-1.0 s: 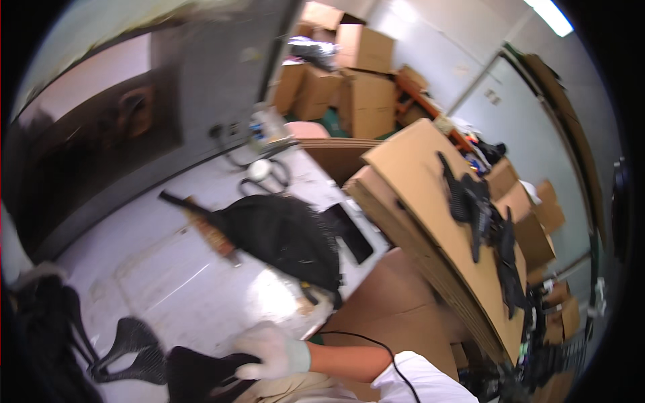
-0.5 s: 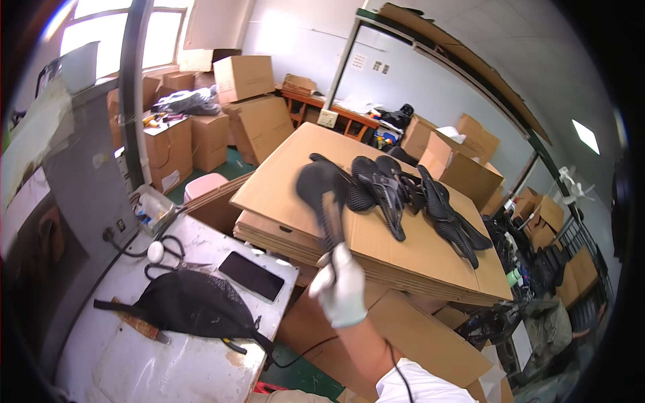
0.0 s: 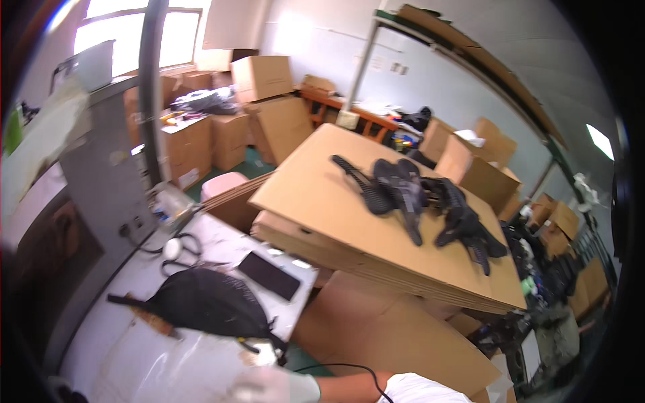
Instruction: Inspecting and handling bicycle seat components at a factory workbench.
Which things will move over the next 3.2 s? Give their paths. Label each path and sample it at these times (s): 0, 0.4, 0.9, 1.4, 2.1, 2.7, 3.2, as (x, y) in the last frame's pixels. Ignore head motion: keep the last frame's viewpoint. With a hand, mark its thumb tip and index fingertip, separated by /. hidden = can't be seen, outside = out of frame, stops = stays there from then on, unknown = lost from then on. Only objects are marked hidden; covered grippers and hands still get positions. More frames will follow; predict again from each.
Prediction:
black split carbon saddle shell: outside outside (172, 383) (90, 300) (28, 268) (29, 279) (29, 279)
black split carbon saddle shell: (65, 233) (65, 233) (61, 240) outside outside stops
left hand: outside outside (75, 255)/(60, 250) outside outside outside outside
right hand: (242, 394)/(236, 392) outside (239, 362)/(241, 363) (167, 266)/(159, 286) (51, 284)/(54, 266) (47, 267)/(52, 260) (59, 316)/(60, 319)

